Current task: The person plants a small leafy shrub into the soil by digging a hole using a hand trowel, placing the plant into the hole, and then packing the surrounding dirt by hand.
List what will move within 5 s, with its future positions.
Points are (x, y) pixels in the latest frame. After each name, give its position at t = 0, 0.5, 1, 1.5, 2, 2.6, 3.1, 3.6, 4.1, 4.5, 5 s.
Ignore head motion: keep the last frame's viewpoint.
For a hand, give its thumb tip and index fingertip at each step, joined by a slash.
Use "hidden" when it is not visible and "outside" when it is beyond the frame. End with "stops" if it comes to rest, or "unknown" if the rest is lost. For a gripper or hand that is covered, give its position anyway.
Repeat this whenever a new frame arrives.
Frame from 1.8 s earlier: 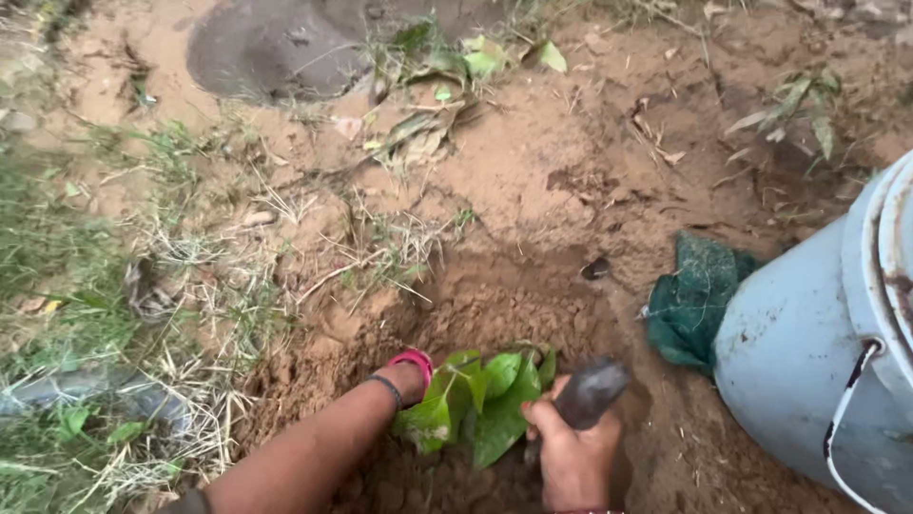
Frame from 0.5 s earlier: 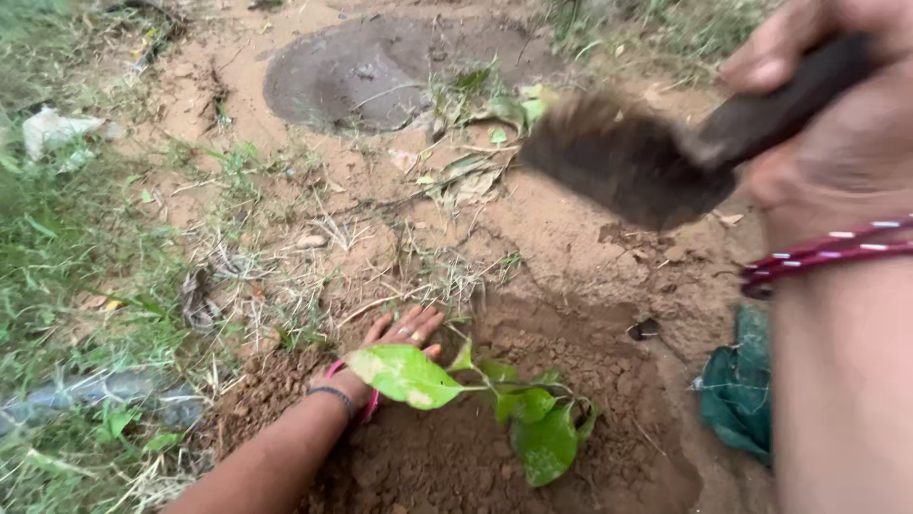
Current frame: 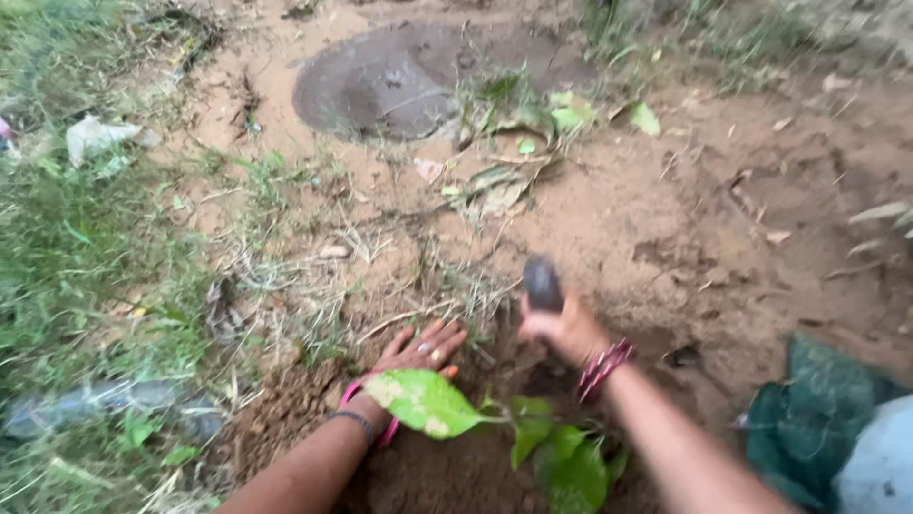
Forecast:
hand trowel with dark handle: (544, 297) (504, 307) (539, 303) (521, 303) (533, 319) (620, 308) (599, 309) (574, 295) (600, 332) (576, 282) (644, 270)
right hand: (521, 324)/(526, 308) (493, 330)/(495, 317) (526, 302)/(529, 294) (500, 319)/(507, 309) (517, 326)/(521, 312) (595, 302)/(605, 287) (591, 284)/(616, 272) (548, 293)/(557, 288) (617, 294)/(594, 309) (553, 295)/(557, 286) (621, 265)/(631, 260)

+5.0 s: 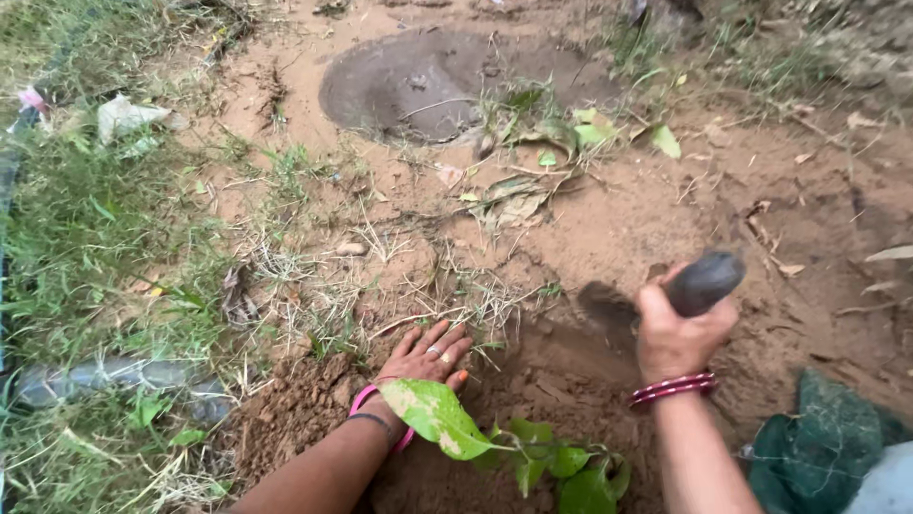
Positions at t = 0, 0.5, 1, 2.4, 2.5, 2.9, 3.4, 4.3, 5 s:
hand trowel with dark handle: (671, 297) (650, 299) (612, 322) (537, 325) (505, 358) (632, 335) (821, 479) (715, 475) (649, 480)
left hand: (463, 374)/(467, 337) (459, 371)/(462, 335) (463, 373)/(466, 339) (457, 376)/(460, 347) (461, 376)/(465, 346) (460, 376)/(464, 347) (467, 385)/(472, 353) (483, 400)/(475, 347) (478, 407)/(477, 355)
right hand: (647, 289)/(657, 285) (646, 289)/(672, 272) (589, 321)/(586, 329) (515, 353)/(518, 340) (487, 385)/(490, 370) (601, 333)/(608, 330) (750, 451)/(774, 463) (669, 493)/(683, 491) (590, 464)/(608, 465)

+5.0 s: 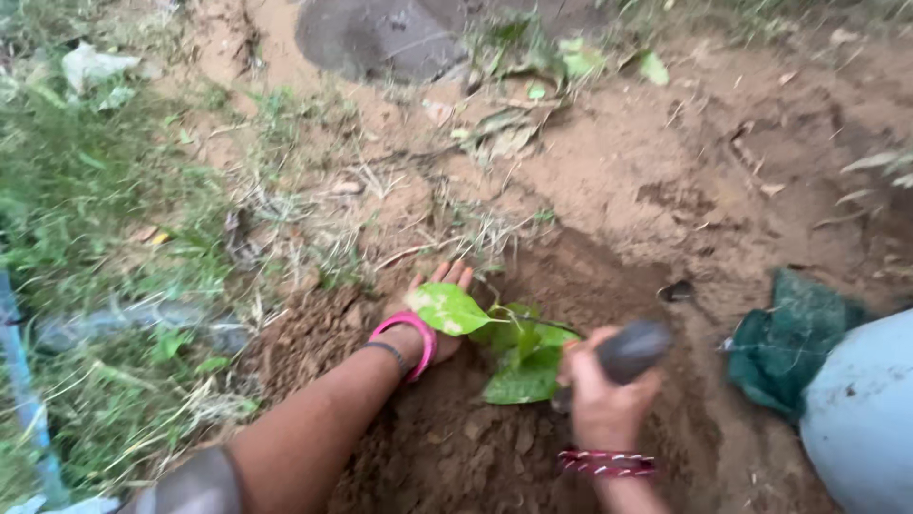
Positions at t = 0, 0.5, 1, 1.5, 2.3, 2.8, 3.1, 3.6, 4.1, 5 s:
hand trowel with dark handle: (621, 357) (643, 406) (587, 408) (448, 349) (556, 434) (543, 299) (512, 297) (536, 182) (632, 242) (773, 358)
small leafy green sapling: (506, 340) (506, 340) (506, 340) (506, 340) (627, 342) (646, 347) (533, 337) stops
left hand: (467, 322)/(464, 276) (494, 350)/(505, 312) (509, 356)/(523, 347) (367, 250)/(382, 247) (600, 340)/(639, 308) (626, 309)/(664, 315) (593, 203)/(642, 179) (422, 180)/(437, 180) (524, 341)/(546, 331) (533, 384)/(542, 342)
right hand: (570, 349)/(585, 348) (590, 376)/(609, 387) (535, 375)/(557, 381) (412, 313)/(447, 314) (515, 406)/(536, 403) (510, 286)/(535, 273) (472, 287)/(541, 297) (560, 119)/(580, 131) (598, 218)/(612, 224) (738, 318)/(758, 342)

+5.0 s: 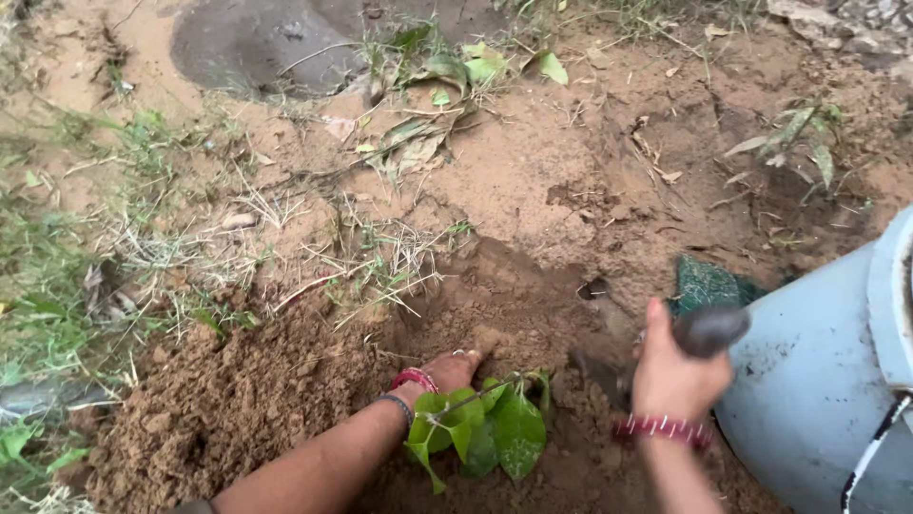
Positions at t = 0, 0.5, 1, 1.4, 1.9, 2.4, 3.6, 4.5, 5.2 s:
hand trowel with dark handle: (685, 343) (655, 373) (630, 443) (564, 431) (502, 398) (355, 312) (408, 277) (452, 248) (437, 247)
left hand: (476, 399)/(480, 354) (512, 394)/(517, 374) (567, 331)/(569, 321) (566, 329)/(574, 320) (456, 317)/(488, 292) (292, 197)/(328, 155) (368, 302)/(365, 267) stops
right hand: (650, 308)/(671, 328) (617, 365)/(637, 368) (570, 428)/(585, 422) (521, 408)/(543, 398) (449, 371)/(473, 373) (269, 291)/(302, 290) (393, 309)/(399, 292) (434, 253)/(438, 247) (420, 246)/(424, 236)

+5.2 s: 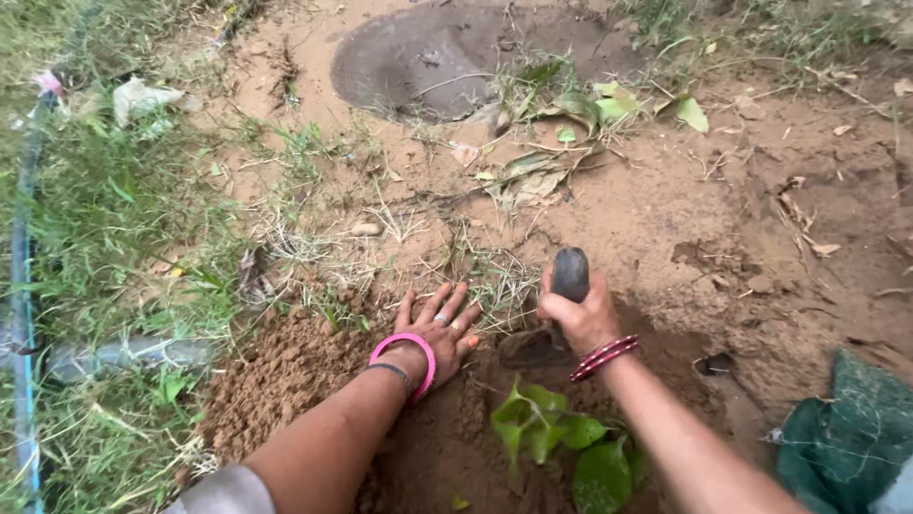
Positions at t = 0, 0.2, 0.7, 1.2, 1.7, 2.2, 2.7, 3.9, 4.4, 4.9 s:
hand trowel with dark handle: (564, 297) (588, 275) (570, 291) (564, 291) (505, 355) (556, 325) (631, 283) (732, 368) (773, 390) (542, 227)
left hand: (475, 335)/(476, 304) (476, 336)/(478, 302) (477, 335)/(480, 301) (472, 334)/(475, 302) (472, 332)/(476, 300) (472, 339)/(474, 304) (472, 336)/(476, 305) (474, 338)/(478, 303) (470, 344)/(468, 304) (477, 363)/(468, 316)
right hand: (547, 293)/(551, 283) (568, 257)/(570, 251) (554, 276)/(555, 273) (542, 286)/(546, 269) (496, 367)/(495, 344) (539, 342)/(539, 330) (613, 269)/(619, 258) (698, 334)/(720, 346) (718, 346)/(786, 358) (671, 220)/(651, 225)

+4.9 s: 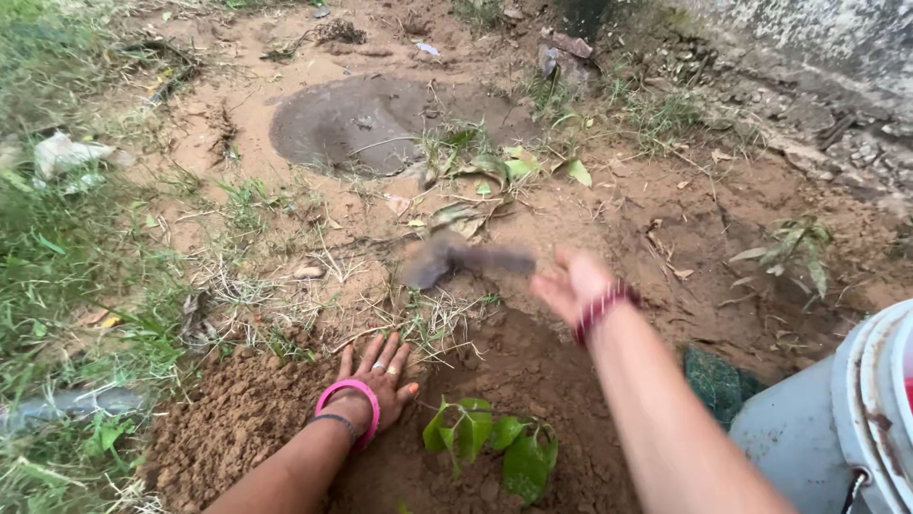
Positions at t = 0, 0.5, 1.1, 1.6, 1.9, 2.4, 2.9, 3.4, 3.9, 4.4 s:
left hand: (417, 383)/(407, 343) (467, 451)/(464, 404) (514, 496)/(516, 476) (390, 368)/(366, 355) (421, 441)/(398, 448) (465, 435)/(464, 408) (454, 455)/(453, 419) (441, 470)/(447, 425) (460, 438)/(470, 425) (458, 457)/(467, 435)
right hand: (560, 249)/(547, 254) (579, 472)/(597, 457) (524, 492)/(526, 490) (349, 432)/(354, 399) (474, 477)/(477, 449) (479, 433)/(491, 410) (511, 505)/(549, 463) outside/(558, 474) (487, 443)/(487, 428) (570, 513)/(578, 497)

